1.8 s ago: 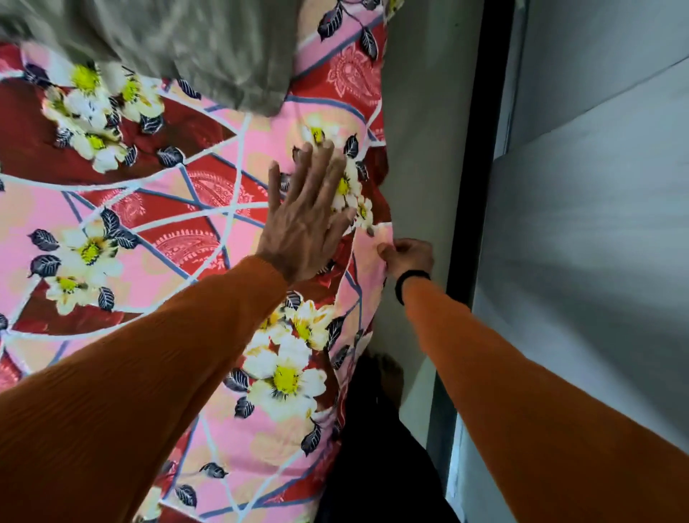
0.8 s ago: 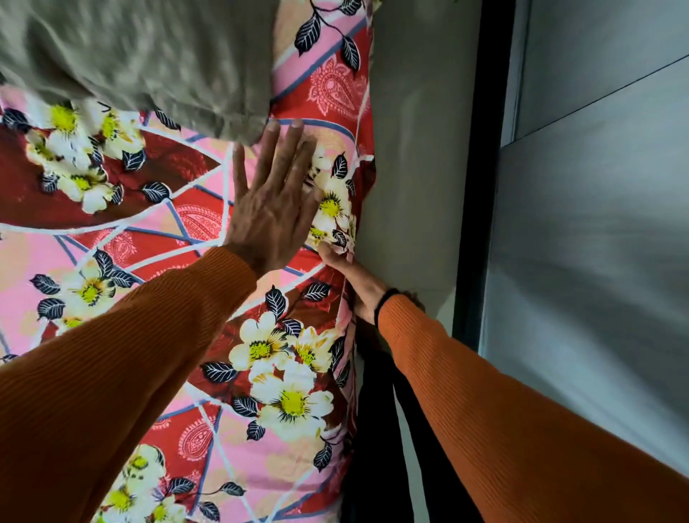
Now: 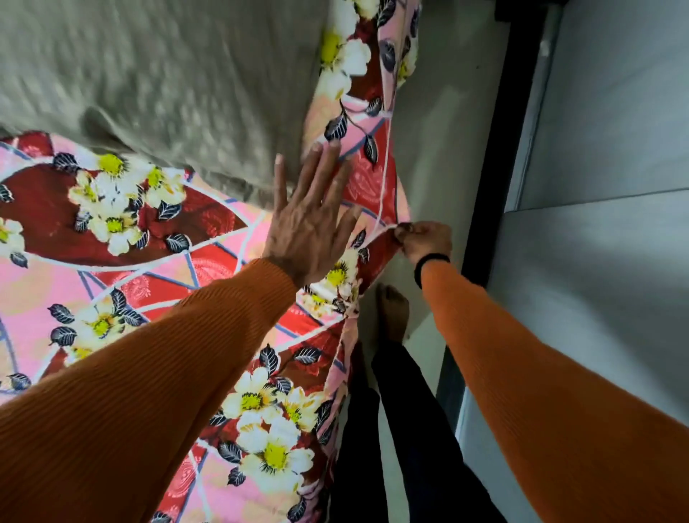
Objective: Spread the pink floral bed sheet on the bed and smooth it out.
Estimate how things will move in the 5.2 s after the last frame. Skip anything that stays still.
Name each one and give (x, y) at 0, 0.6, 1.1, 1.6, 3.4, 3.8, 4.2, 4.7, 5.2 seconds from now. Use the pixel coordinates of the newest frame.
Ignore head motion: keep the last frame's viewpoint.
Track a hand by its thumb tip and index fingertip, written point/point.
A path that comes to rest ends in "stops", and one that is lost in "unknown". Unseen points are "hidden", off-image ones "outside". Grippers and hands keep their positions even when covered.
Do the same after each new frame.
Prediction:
pink floral bed sheet: (199, 280) (225, 265) (212, 249) (271, 280) hidden hidden (334, 187) (135, 278) (135, 278)
left hand: (354, 205)/(343, 157) (367, 155)/(362, 109) (353, 145)/(344, 97) (357, 108)/(347, 58) unknown
right hand: (391, 229)/(399, 233) (354, 188)/(343, 204) (354, 172)/(335, 187) (386, 96)/(374, 128) unknown

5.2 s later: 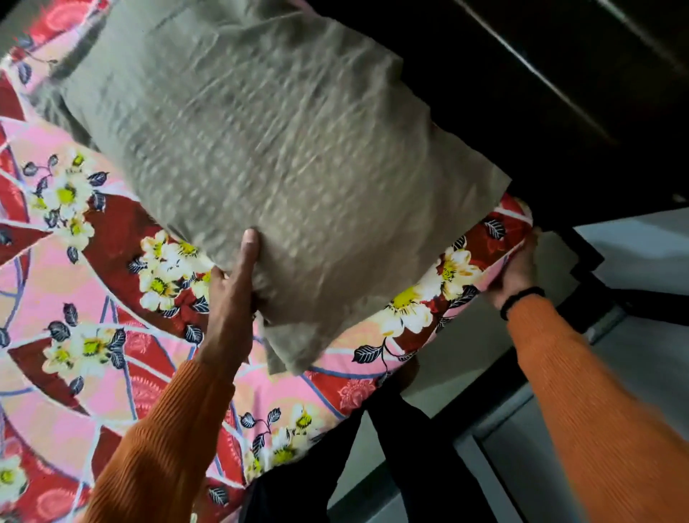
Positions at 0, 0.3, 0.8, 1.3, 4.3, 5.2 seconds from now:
grey-green pillow: (274, 173) (293, 149) (115, 256) (126, 334) (126, 334) (125, 326)
left hand: (250, 236)/(260, 251) (237, 170)/(248, 183) outside outside (300, 280)/(271, 256) outside
right hand: (535, 224)/(487, 228) (547, 164)/(540, 178) (72, 193)/(92, 155) (185, 246)/(191, 223) (322, 232)/(354, 191) (7, 309)/(98, 271)

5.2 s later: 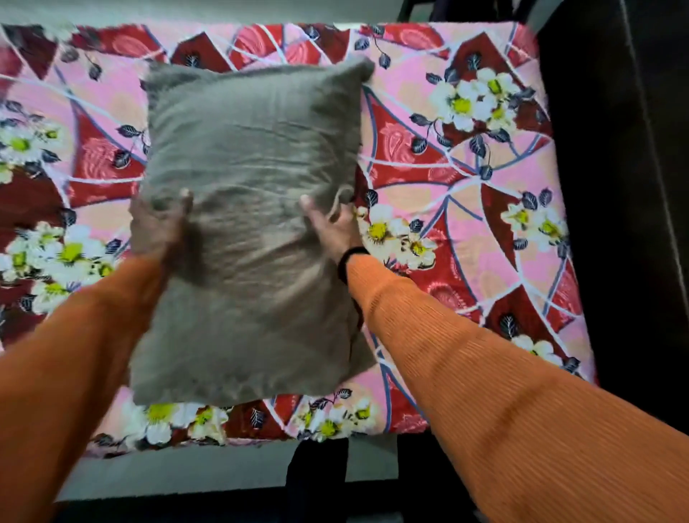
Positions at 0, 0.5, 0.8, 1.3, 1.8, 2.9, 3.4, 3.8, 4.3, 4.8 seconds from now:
grey-green pillow: (253, 232) (337, 200) (497, 209) (497, 195) (466, 243) (466, 243) (466, 243) (466, 243) (466, 243) hidden
left hand: (195, 194)/(158, 201) (279, 156)/(282, 165) (474, 143)/(456, 155) (465, 251)/(423, 262) (270, 337)/(238, 318) (87, 371)/(46, 373) (157, 209)/(138, 190) unknown
right hand: (299, 194)/(328, 204) (428, 162)/(437, 148) (595, 161)/(596, 149) (571, 191)/(602, 166) (326, 301)/(339, 260) (179, 404)/(165, 360) (234, 158)/(272, 138) unknown

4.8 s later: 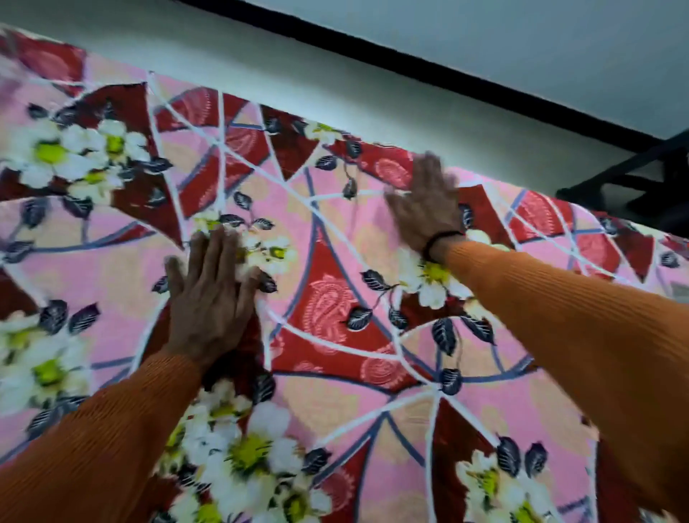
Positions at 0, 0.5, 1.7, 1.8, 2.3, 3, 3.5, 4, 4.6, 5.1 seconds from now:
pink floral bed sheet: (323, 313) (323, 313) (323, 313) (323, 313) (323, 313) (115, 436) (85, 432) (40, 418) outside outside
left hand: (253, 275)/(229, 236) (142, 253)/(112, 223) outside outside outside outside outside outside outside outside
right hand: (389, 192)/(420, 161) (179, 210)/(221, 168) outside outside/(142, 469) outside outside outside outside outside outside

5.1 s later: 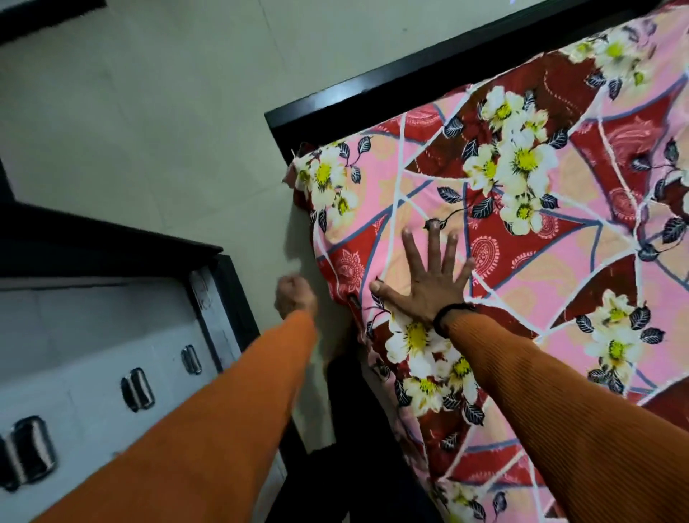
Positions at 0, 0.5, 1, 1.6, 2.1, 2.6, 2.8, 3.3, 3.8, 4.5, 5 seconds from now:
pink floral bed sheet: (517, 259) (535, 237) (606, 248) (597, 285) (528, 262) (505, 287) (505, 287) (505, 287) outside outside (457, 443)
left hand: (302, 272)/(308, 278) (270, 182)/(265, 188) (397, 125)/(386, 119) (514, 150)/(545, 126) (502, 114)/(518, 69) (550, 48)/(509, 70) (607, 21)/(605, 15) outside outside outside outside
right hand: (375, 287)/(408, 231) (347, 271)/(355, 271) (520, 325)/(535, 337) (388, 175)/(426, 149) (559, 155)/(618, 224) (461, 67)/(509, 81) unknown

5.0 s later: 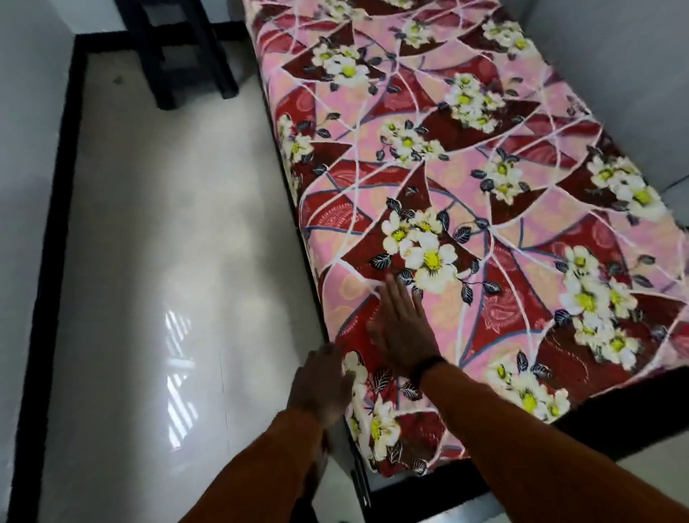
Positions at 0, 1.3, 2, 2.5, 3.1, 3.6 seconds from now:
left hand: (358, 369)/(348, 342) (309, 181)/(305, 178) (295, 84)/(287, 81) (281, 47)/(268, 47) (249, 16)/(255, 40) (219, 11)/(228, 33)
right hand: (372, 318)/(385, 283) (291, 241)/(303, 212) (272, 162)/(273, 133) (303, 71)/(329, 61) (296, 31)/(317, 22) outside/(241, 4)

